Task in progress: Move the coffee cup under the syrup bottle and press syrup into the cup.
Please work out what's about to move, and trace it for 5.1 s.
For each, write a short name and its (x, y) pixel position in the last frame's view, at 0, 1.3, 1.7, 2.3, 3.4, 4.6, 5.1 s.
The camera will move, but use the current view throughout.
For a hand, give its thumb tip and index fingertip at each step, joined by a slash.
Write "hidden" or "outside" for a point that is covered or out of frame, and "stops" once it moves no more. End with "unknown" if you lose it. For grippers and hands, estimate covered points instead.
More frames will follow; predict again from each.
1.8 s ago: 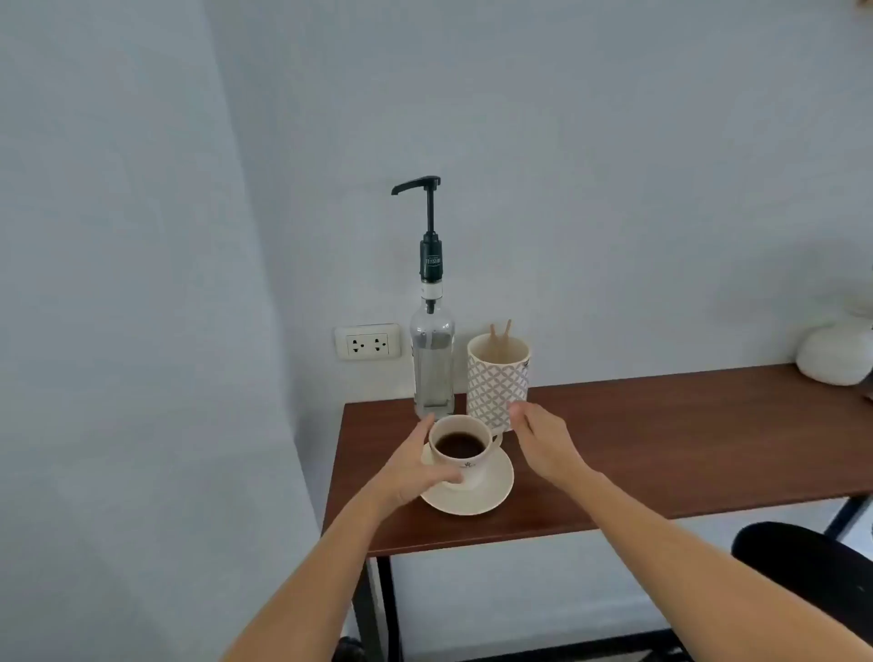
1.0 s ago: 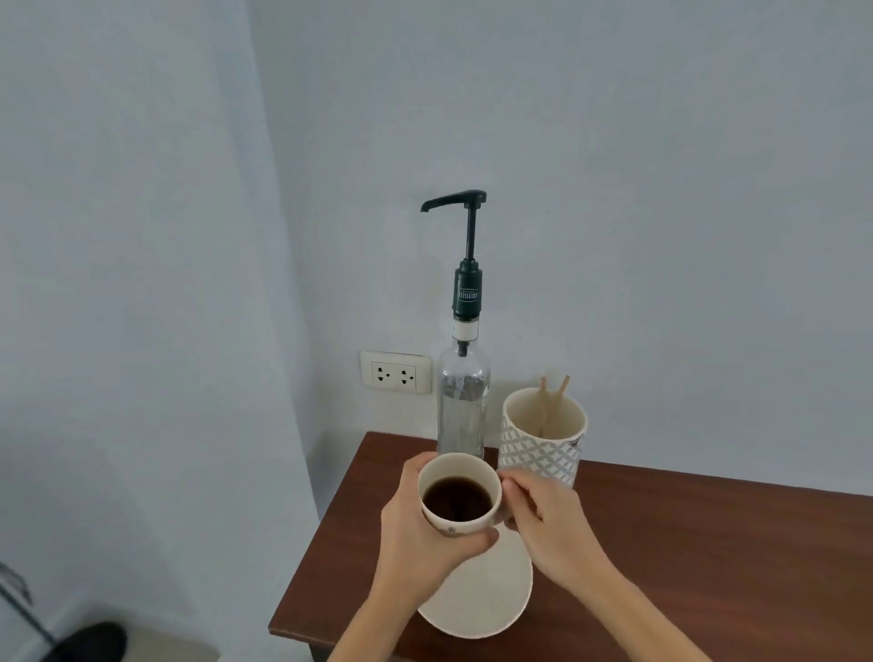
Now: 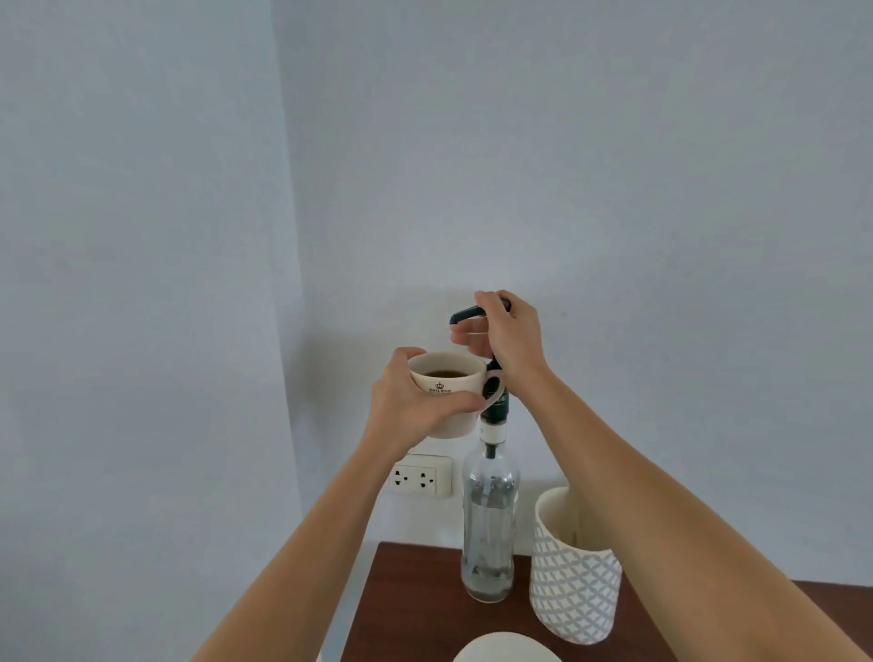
right hand: (480, 298)/(476, 313) (479, 309)/(471, 323) (479, 310)/(472, 325) (482, 315)/(477, 328) (482, 304)/(480, 323) (483, 315)/(471, 332) (484, 319)/(474, 337)

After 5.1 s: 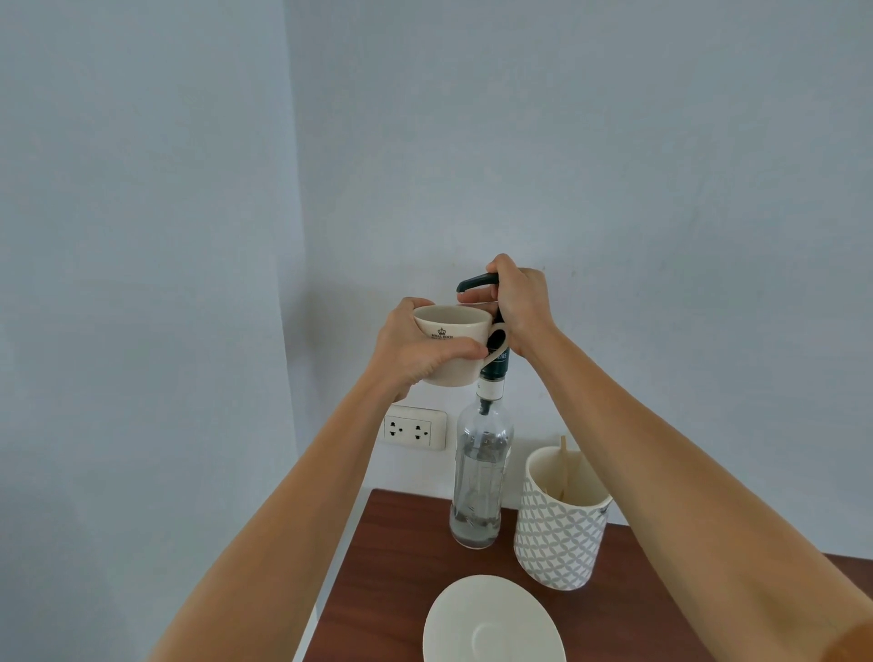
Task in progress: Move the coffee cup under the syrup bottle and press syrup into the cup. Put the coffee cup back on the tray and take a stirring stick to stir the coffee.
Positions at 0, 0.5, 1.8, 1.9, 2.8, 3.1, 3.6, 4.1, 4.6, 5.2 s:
white coffee cup: (452, 343) (454, 343) (497, 615) (499, 615) (496, 622) stops
dark green syrup pump head: (487, 278) (492, 261) stops
wooden stirring stick: hidden hidden hidden hidden hidden (585, 497) (502, 587) (507, 583) (514, 564) (529, 602)
left hand: (491, 347)/(444, 307) (498, 354)/(446, 306) outside/(497, 565) outside/(501, 562) outside/(499, 563) outside/(498, 568) outside/(494, 567) stops
right hand: (490, 273)/(478, 291) (526, 242)/(520, 298) (553, 581)/(517, 594) (553, 581)/(517, 594) (546, 496)/(547, 489) (622, 472)/(613, 483) (516, 559)/(515, 562) (519, 550)/(517, 553) (526, 532)/(520, 533) (534, 546)/(531, 551)

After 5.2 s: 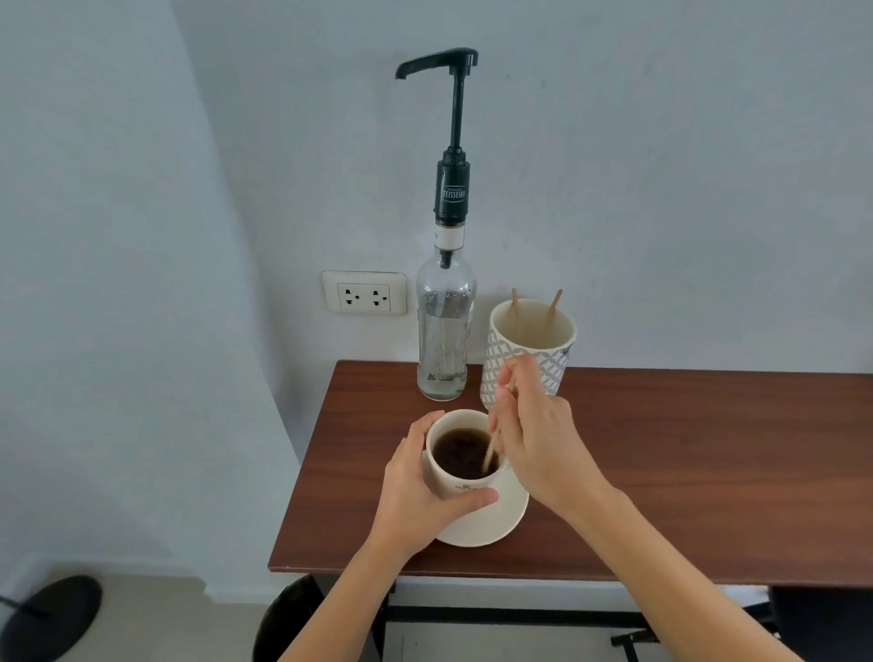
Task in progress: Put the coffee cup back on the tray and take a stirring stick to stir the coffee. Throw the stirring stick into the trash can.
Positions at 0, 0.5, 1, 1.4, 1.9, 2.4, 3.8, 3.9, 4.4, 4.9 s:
wooden stirring stick: (495, 431) (478, 416) (508, 422) (491, 430) (508, 413) (516, 406) (247, 553) (226, 577) hidden hidden
left hand: (499, 495)/(463, 413) (499, 496)/(462, 413) (497, 496)/(460, 413) (496, 496)/(460, 414) (495, 496)/(457, 417) (497, 498)/(455, 415) (178, 375)/(132, 375) (177, 375)/(132, 376) (202, 376)/(158, 370) (456, 508)/(421, 409)
right hand: (499, 385)/(497, 389) (498, 382)/(494, 385) (521, 378)/(514, 378) (516, 381)/(510, 383) (530, 377)/(525, 377) (537, 371)/(537, 371) (261, 533)/(276, 519) (266, 535)/(282, 519) (226, 475)/(227, 462) (530, 451)/(532, 427)

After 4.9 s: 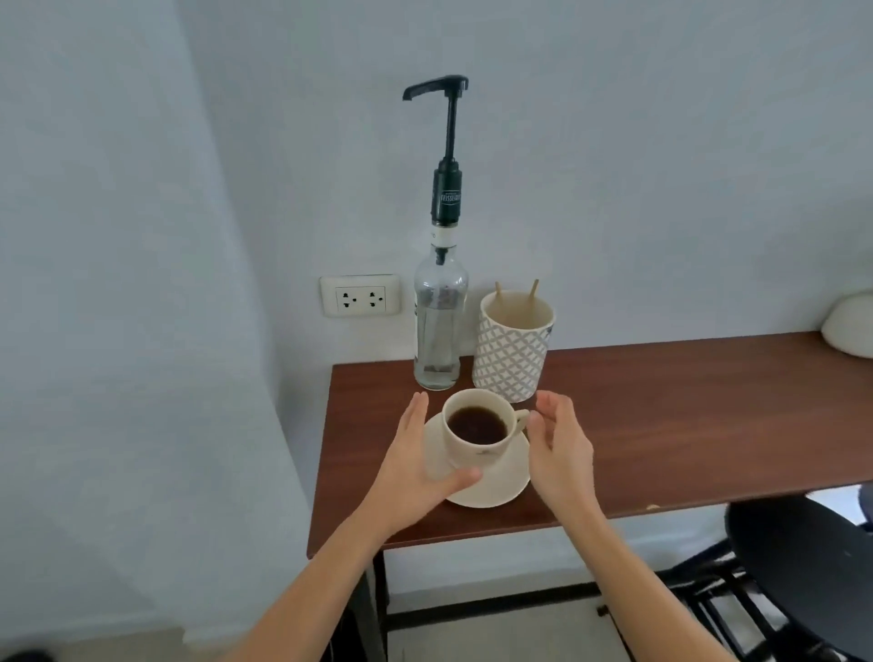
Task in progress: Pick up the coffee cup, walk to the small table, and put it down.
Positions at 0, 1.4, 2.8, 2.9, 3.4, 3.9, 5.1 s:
white coffee cup: (477, 429) (480, 452) (335, 625) outside hidden hidden hidden
white saucer: (479, 461) (486, 490) (355, 661) outside hidden hidden hidden
left hand: (481, 471)/(434, 392) (519, 493)/(473, 421) outside outside unknown
right hand: (536, 414)/(534, 395) (534, 501)/(541, 478) outside/(407, 601) outside unknown

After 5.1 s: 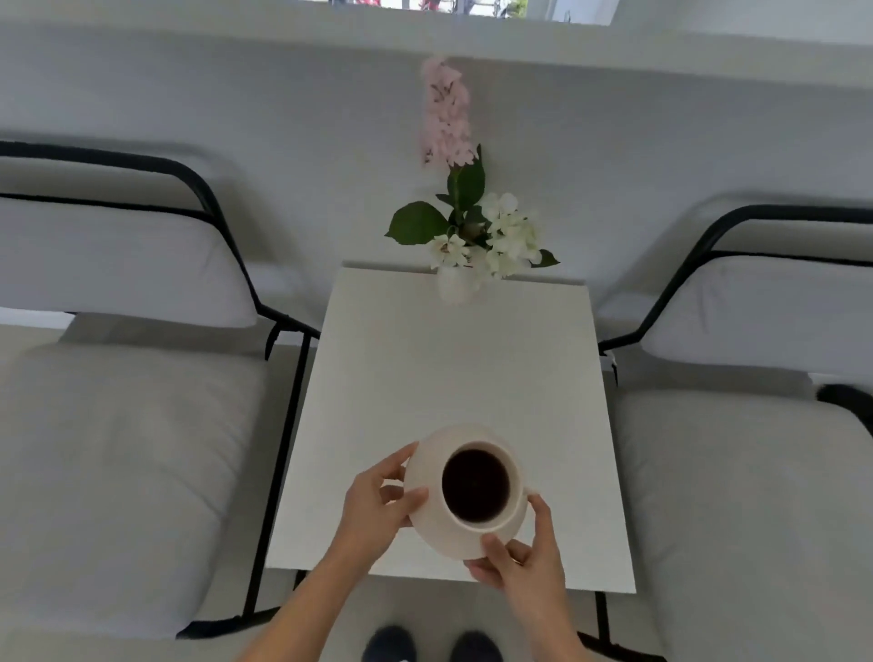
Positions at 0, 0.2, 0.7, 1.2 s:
white coffee cup: (477, 485) (466, 473) (456, 461) (456, 459)
white saucer: (465, 491) (459, 480) (453, 466) (454, 462)
left hand: (427, 490)/(418, 443) (427, 476)/(421, 439) (420, 465)/(418, 431) (425, 447)/(421, 415)
right hand: (482, 535)/(519, 489) (474, 518)/(505, 480) (466, 497)/(491, 465) (459, 499)/(494, 465)

